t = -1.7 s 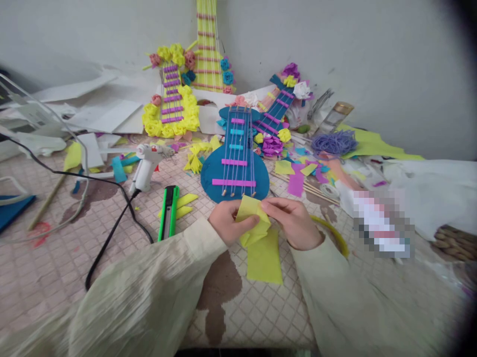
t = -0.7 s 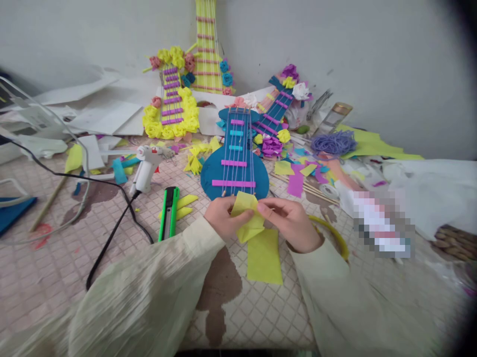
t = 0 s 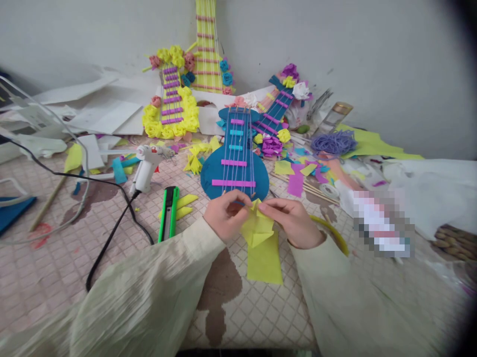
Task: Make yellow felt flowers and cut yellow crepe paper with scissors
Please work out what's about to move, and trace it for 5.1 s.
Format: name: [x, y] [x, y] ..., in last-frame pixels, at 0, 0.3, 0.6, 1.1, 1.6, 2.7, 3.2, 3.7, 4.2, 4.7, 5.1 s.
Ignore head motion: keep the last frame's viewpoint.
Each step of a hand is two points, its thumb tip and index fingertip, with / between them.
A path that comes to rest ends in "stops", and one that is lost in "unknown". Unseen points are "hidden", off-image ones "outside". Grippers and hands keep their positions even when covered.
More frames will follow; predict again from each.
folded yellow crepe paper piece: [258, 224] [256, 224] [257, 226] [257, 224] [256, 230] [254, 227] [258, 220] [247, 225] [255, 243] stops
left hand: [251, 208]/[251, 208] [254, 208]/[250, 204] [255, 214]/[249, 202] [257, 212]/[251, 202] [251, 206]/[251, 214] [252, 208]/[248, 214] [253, 203]/[248, 213] [250, 205]/[254, 211] [243, 241]/[245, 229] [242, 260]/[243, 262] [243, 267]/[243, 264]
right hand: [259, 207]/[257, 209] [258, 208]/[257, 211] [259, 207]/[258, 211] [255, 212]/[258, 221] [253, 218]/[256, 224] [254, 216]/[257, 221] [256, 210]/[256, 213] [272, 222]/[264, 213] [271, 250]/[262, 252] [265, 261]/[258, 261] [263, 264]/[259, 264]

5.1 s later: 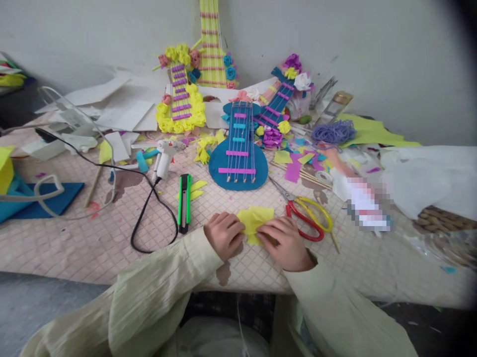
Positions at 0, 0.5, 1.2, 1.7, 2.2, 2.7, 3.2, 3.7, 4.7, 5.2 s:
folded yellow crepe paper piece: [253, 220] [252, 220] [252, 219] [253, 219] [252, 219] [252, 219] [251, 220] [247, 222] [247, 212] [232, 208]
left hand: [243, 233]/[243, 232] [244, 233]/[242, 231] [244, 227]/[238, 231] [242, 227]/[237, 231] [241, 227]/[237, 229] [241, 227]/[236, 224] [235, 229]/[233, 225] [234, 230]/[232, 224] [244, 205]/[244, 209] [228, 196]/[232, 200]
right hand: [260, 233]/[256, 233] [259, 230]/[257, 233] [257, 227]/[259, 234] [256, 227]/[260, 234] [256, 226]/[261, 235] [253, 227]/[268, 229] [263, 229]/[271, 231] [250, 207]/[243, 207] [254, 196]/[253, 203] [246, 208]/[243, 212]

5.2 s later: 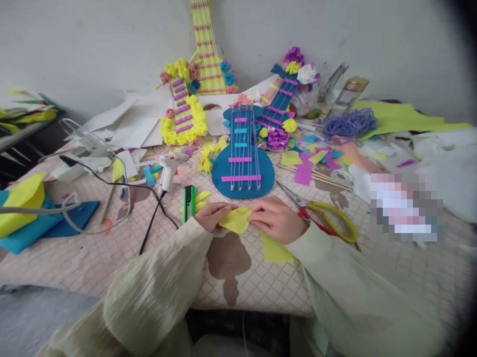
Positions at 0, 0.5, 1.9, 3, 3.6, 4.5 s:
left hand: [231, 207]/[237, 211] [223, 244]/[229, 234] [230, 239]/[232, 233] [231, 235]/[231, 234] [231, 231]/[228, 235] [229, 231]/[226, 235]
right hand: [251, 220]/[248, 224] [247, 233]/[249, 233] [247, 235]/[250, 238] [248, 231]/[252, 236] [247, 229]/[254, 235] [246, 226]/[255, 229]

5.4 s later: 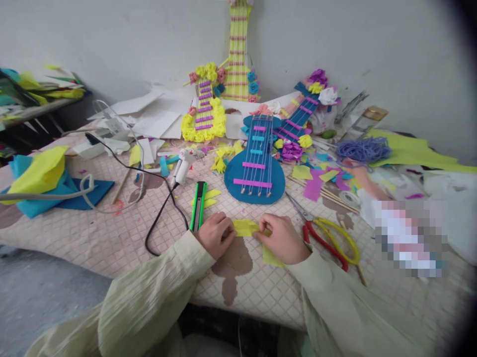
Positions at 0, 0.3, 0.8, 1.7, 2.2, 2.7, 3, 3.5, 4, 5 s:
folded yellow crepe paper piece: [246, 228] [246, 227] [247, 229] [243, 225] [246, 226] [258, 214] [265, 211] [265, 208] [265, 213] [224, 219]
left hand: [234, 232]/[231, 235] [233, 232]/[237, 216] [232, 232]/[242, 225] [237, 228]/[242, 227] [240, 229]/[245, 226] [254, 213]/[254, 216] [262, 213]/[260, 218] [258, 211]/[259, 217] [259, 216]/[260, 218] [203, 218]/[191, 213]
right hand: [257, 233]/[265, 234] [258, 230]/[257, 221] [253, 235]/[248, 224] [249, 226]/[246, 225] [248, 228]/[245, 219] [263, 216]/[261, 215] [269, 212]/[267, 212] [278, 204]/[277, 205] [272, 211]/[272, 210] [237, 212]/[239, 211]

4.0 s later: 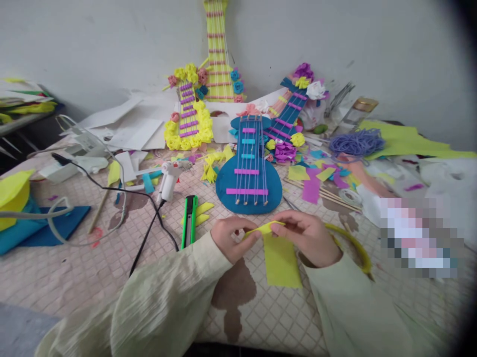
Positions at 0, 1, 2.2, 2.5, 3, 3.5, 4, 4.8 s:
folded yellow crepe paper piece: [264, 229] [219, 241] [204, 228] stops
yellow crepe paper rectangle: [282, 261] [282, 261] [282, 261] [282, 261] [277, 267] [274, 255] [262, 201] [266, 205]
left hand: [258, 234]/[259, 235] [195, 241]/[181, 235] [195, 237]/[189, 223] [192, 238]/[187, 220] [282, 251]/[281, 222] [258, 212]/[257, 192] [259, 208]/[255, 212] [259, 223]/[262, 213]
right hand: [272, 226]/[271, 224] [233, 231]/[234, 229] [210, 226]/[209, 224] [232, 218]/[230, 222] [285, 252]/[283, 244] [278, 234]/[282, 233] [287, 196]/[287, 202] [286, 214]/[276, 210]

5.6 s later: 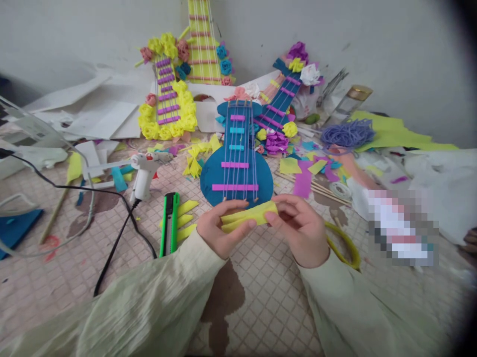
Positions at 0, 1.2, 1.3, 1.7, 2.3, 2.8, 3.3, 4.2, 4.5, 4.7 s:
yellow crepe paper rectangle: [250, 216] [256, 222] [256, 223] [257, 217] [256, 215] [254, 214] [252, 220] [264, 225] [255, 233] [255, 235]
left hand: [255, 221]/[247, 208] [258, 224]/[256, 234] [257, 225]/[255, 236] [255, 223]/[252, 235] [253, 221]/[251, 232] [252, 218]/[249, 235] [264, 232]/[255, 242] [247, 209]/[254, 223] [255, 218]/[263, 229] [257, 221]/[263, 231]
right hand: [269, 214]/[273, 201] [270, 211]/[265, 217] [269, 211]/[265, 217] [261, 220]/[260, 223] [259, 223]/[264, 233] [277, 207]/[273, 212] [261, 222]/[264, 233] [279, 215]/[282, 225] [268, 228]/[269, 235] [269, 226]/[269, 232]

